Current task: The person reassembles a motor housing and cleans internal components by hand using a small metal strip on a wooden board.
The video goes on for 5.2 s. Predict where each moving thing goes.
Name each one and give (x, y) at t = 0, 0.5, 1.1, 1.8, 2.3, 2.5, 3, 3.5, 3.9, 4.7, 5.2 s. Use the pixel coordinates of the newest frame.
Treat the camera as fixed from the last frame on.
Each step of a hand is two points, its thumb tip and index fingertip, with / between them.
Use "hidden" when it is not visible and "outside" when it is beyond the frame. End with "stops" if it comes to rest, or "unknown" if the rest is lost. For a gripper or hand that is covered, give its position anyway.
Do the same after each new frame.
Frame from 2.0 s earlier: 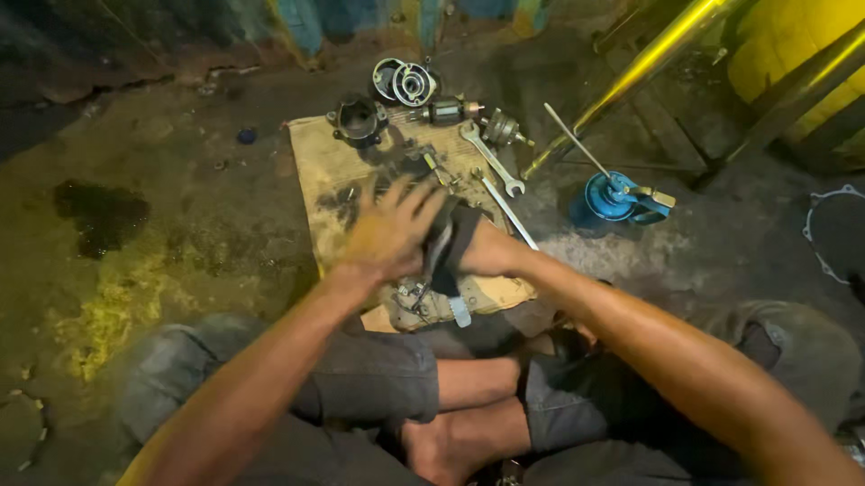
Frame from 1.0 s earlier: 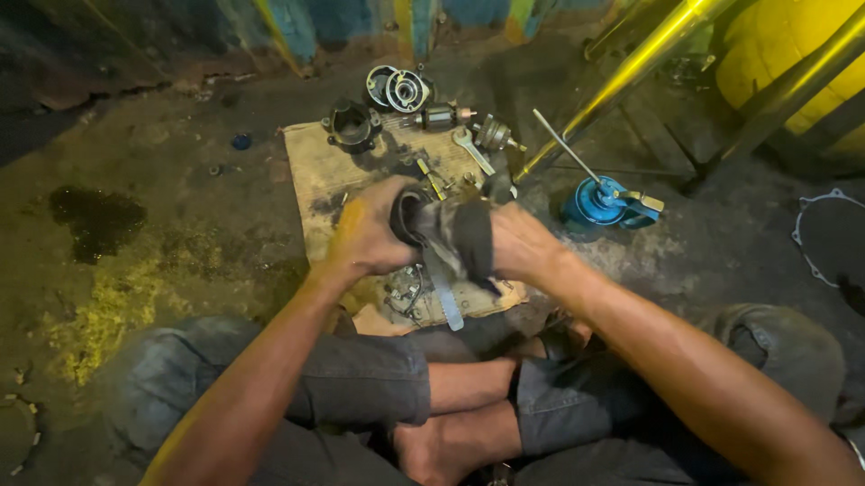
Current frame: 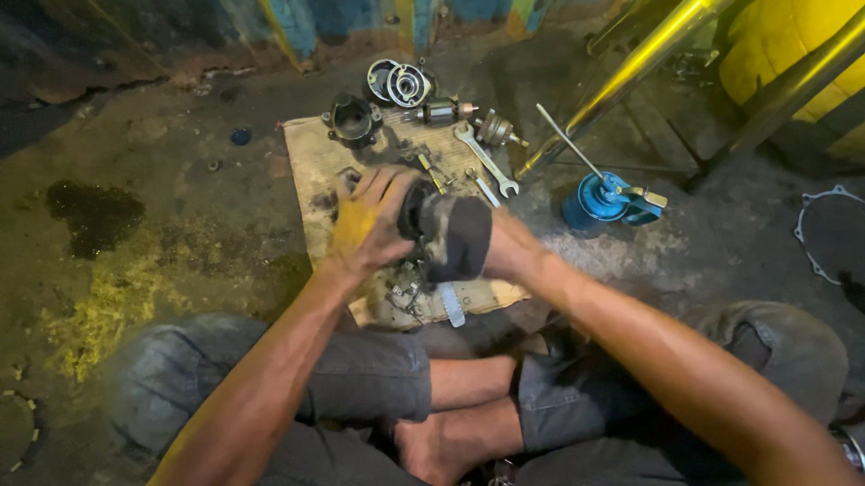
dark cylindrical metal motor housing: (409, 213) (407, 211) (411, 213) (425, 234) (423, 230) (425, 234) (427, 241) (418, 250) (415, 224) (414, 224) (433, 235)
dark greasy rag: (457, 239) (479, 223) (492, 237) (461, 258) (454, 256) (457, 240) (457, 258) (456, 255) (483, 252) (472, 248) (452, 245)
left hand: (410, 244)/(413, 177) (422, 223)/(414, 171) (416, 239)/(425, 185) (423, 257)/(438, 194) (423, 259)/(434, 193) (437, 259)/(434, 220) (434, 267)/(433, 222) (419, 300)/(433, 265) (409, 254)/(415, 188) (429, 260)/(435, 196) (441, 243)/(434, 196)
right hand: (443, 265)/(450, 238) (464, 241)/(450, 225) (502, 240)/(490, 227) (460, 243)/(468, 236) (447, 236)/(446, 222) (458, 224)/(468, 226) (439, 235)/(440, 236) (439, 243)/(449, 236) (482, 230)/(484, 223) (468, 203)/(462, 204) (434, 231)/(433, 238)

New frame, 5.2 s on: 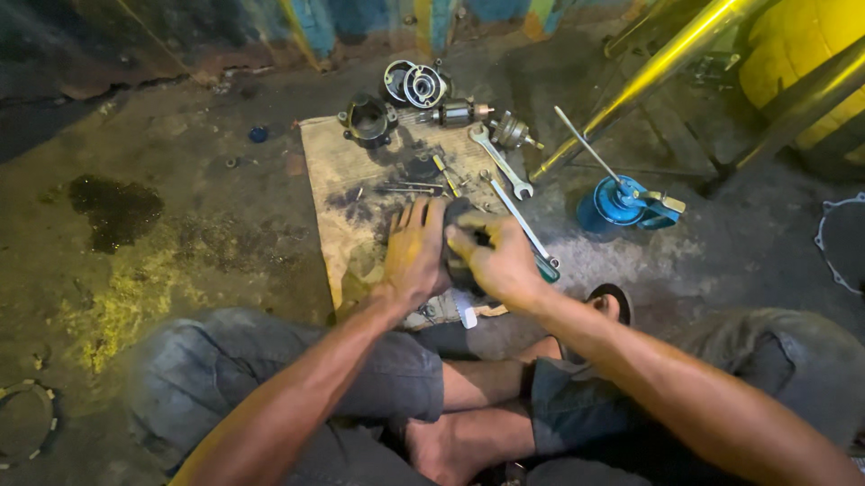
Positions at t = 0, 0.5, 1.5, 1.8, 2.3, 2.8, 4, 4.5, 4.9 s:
dark cylindrical metal motor housing: (447, 236) (440, 232) (430, 220) (426, 215) (419, 207) (417, 204) (352, 169) (321, 166) (424, 215)
dark greasy rag: (466, 247) (464, 250) (490, 245) (485, 240) (483, 238) (483, 239) (465, 223) (460, 211) (505, 223)
left hand: (454, 245)/(449, 198) (436, 254)/(439, 197) (452, 237)/(449, 195) (440, 229)/(442, 185) (440, 221)/(426, 173) (434, 225)/(421, 173) (377, 180)/(353, 137) (352, 186)/(323, 164) (419, 249)/(438, 180)
right hand: (449, 233)/(448, 240) (442, 255)/(443, 237) (533, 243)/(522, 231) (530, 232)/(512, 180) (536, 238)/(526, 224) (511, 174)/(506, 186) (520, 227)/(509, 215) (560, 211)/(544, 210) (559, 248)/(520, 216)

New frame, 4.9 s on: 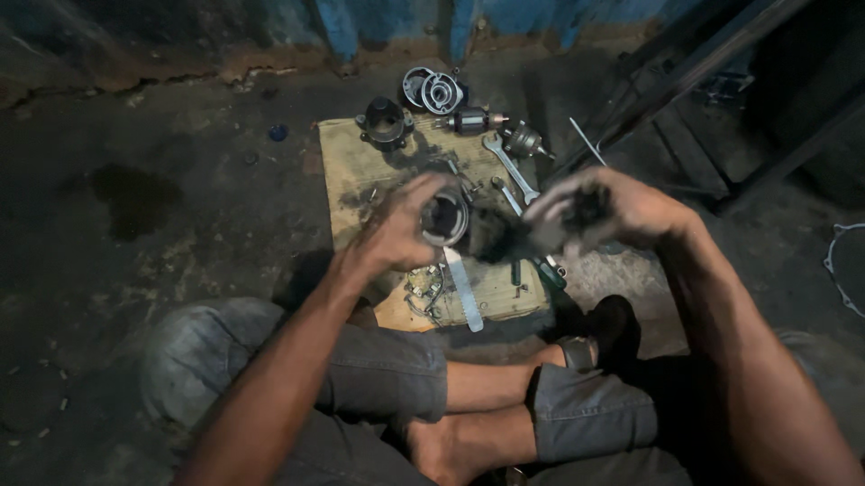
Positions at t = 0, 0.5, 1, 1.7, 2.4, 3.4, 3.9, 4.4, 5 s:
dark cylindrical metal motor housing: (441, 217) (448, 216) (449, 224) (452, 230) (457, 204) (414, 212) (426, 221) (438, 229) (410, 207)
dark greasy rag: (520, 228) (497, 230) (475, 244) (473, 245) (483, 235) (493, 246) (467, 247) (470, 245) (486, 240)
left hand: (434, 250)/(456, 184) (445, 230)/(457, 181) (465, 234)/(458, 189) (449, 228)/(473, 196) (439, 225)/(456, 178) (391, 181)/(410, 176) (409, 189)/(431, 187) (423, 201)/(444, 205) (370, 171)/(409, 174)
right hand: (573, 255)/(536, 222) (503, 256)/(477, 224) (477, 256)/(464, 220) (481, 258)/(465, 234) (480, 249)/(462, 223) (543, 255)/(513, 250) (446, 240)/(449, 227) (474, 278)/(444, 246) (484, 240)/(487, 220)

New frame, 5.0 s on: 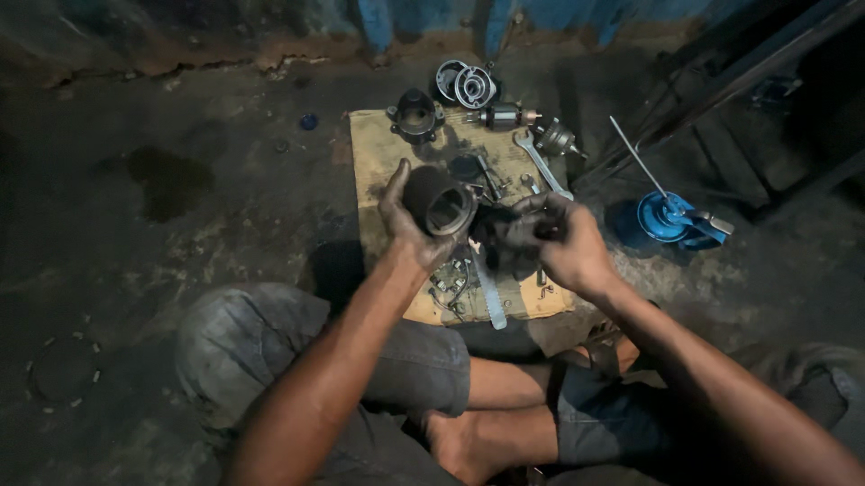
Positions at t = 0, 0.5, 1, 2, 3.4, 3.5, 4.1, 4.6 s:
dark cylindrical metal motor housing: (438, 201) (456, 216) (468, 223) (433, 210) (446, 215) (458, 220) (446, 210) (461, 223)
dark greasy rag: (514, 238) (484, 254) (489, 258) (505, 240) (484, 247) (478, 270) (475, 257) (474, 261)
left hand: (400, 163)/(437, 167) (435, 181)/(458, 192) (455, 190)/(476, 201) (397, 179)/(426, 178) (416, 189)/(447, 188) (425, 195)/(470, 192) (411, 181)/(464, 180) (435, 194)/(476, 200)
right hand: (512, 238)/(516, 217) (464, 277)/(455, 229) (487, 272)/(477, 251) (527, 241)/(514, 233) (485, 261)/(474, 228) (494, 306)/(461, 234) (484, 281)/(448, 230) (472, 301)/(466, 247)

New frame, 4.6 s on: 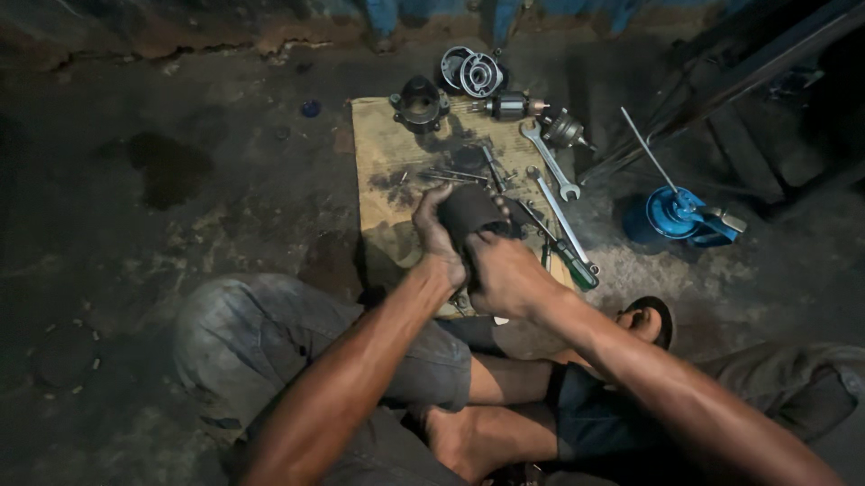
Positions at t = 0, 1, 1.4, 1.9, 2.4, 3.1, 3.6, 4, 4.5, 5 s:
dark cylindrical metal motor housing: (470, 216) (465, 215) (447, 197) (452, 205) (479, 216) (478, 217) (454, 210) (436, 194) (444, 197) (463, 198)
dark greasy rag: (482, 255) (490, 260) (511, 247) (501, 251) (478, 267) (475, 266) (475, 263) (506, 251) stops
left hand: (444, 186)/(485, 192) (444, 179)/(463, 182) (407, 169)/(454, 156) (425, 177)/(454, 182) (461, 198)/(478, 191) (455, 196)/(481, 194) (425, 181)/(470, 183) (399, 170)/(462, 175) (416, 168)/(444, 183) (457, 161)/(463, 167)
right hand: (479, 295)/(474, 240) (508, 284)/(477, 256) (529, 241)/(522, 232) (525, 212)/(514, 217) (494, 310)/(476, 253) (471, 299)/(475, 229) (499, 288)/(460, 246) (536, 272)/(521, 248) (540, 224)/(547, 225) (540, 229)/(529, 219)

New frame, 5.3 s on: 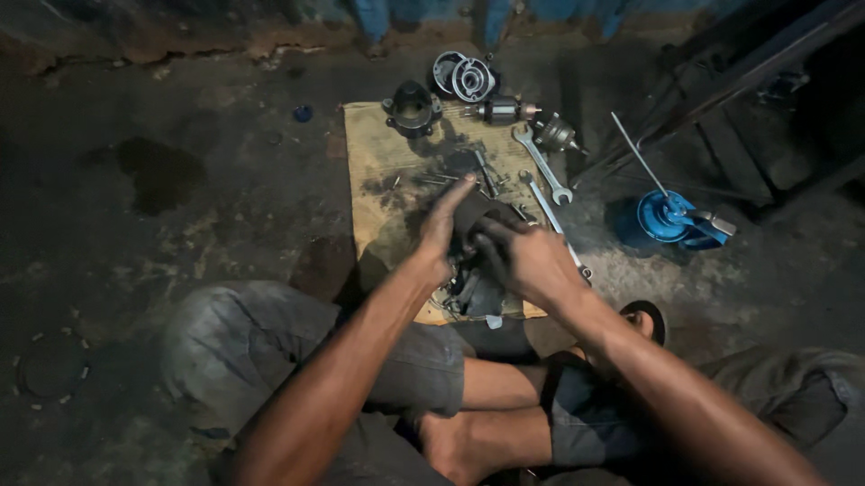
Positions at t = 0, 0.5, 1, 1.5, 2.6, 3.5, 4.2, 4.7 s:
dark cylindrical metal motor housing: (478, 219) (481, 221) (489, 227) (446, 210) (458, 223) (473, 225) (461, 221) (450, 214)
left hand: (469, 177)/(478, 194) (468, 183)/(476, 201) (482, 198)/(489, 209) (440, 174)/(453, 187) (455, 186)/(466, 203) (466, 195)/(464, 194) (449, 193)/(450, 191) (440, 190)/(456, 181)
right hand: (488, 245)/(481, 222) (493, 260)/(483, 224) (501, 278)/(493, 257) (523, 261)/(519, 231) (513, 255)/(512, 231) (475, 253)/(475, 253) (493, 243)/(495, 231) (536, 245)/(519, 242)

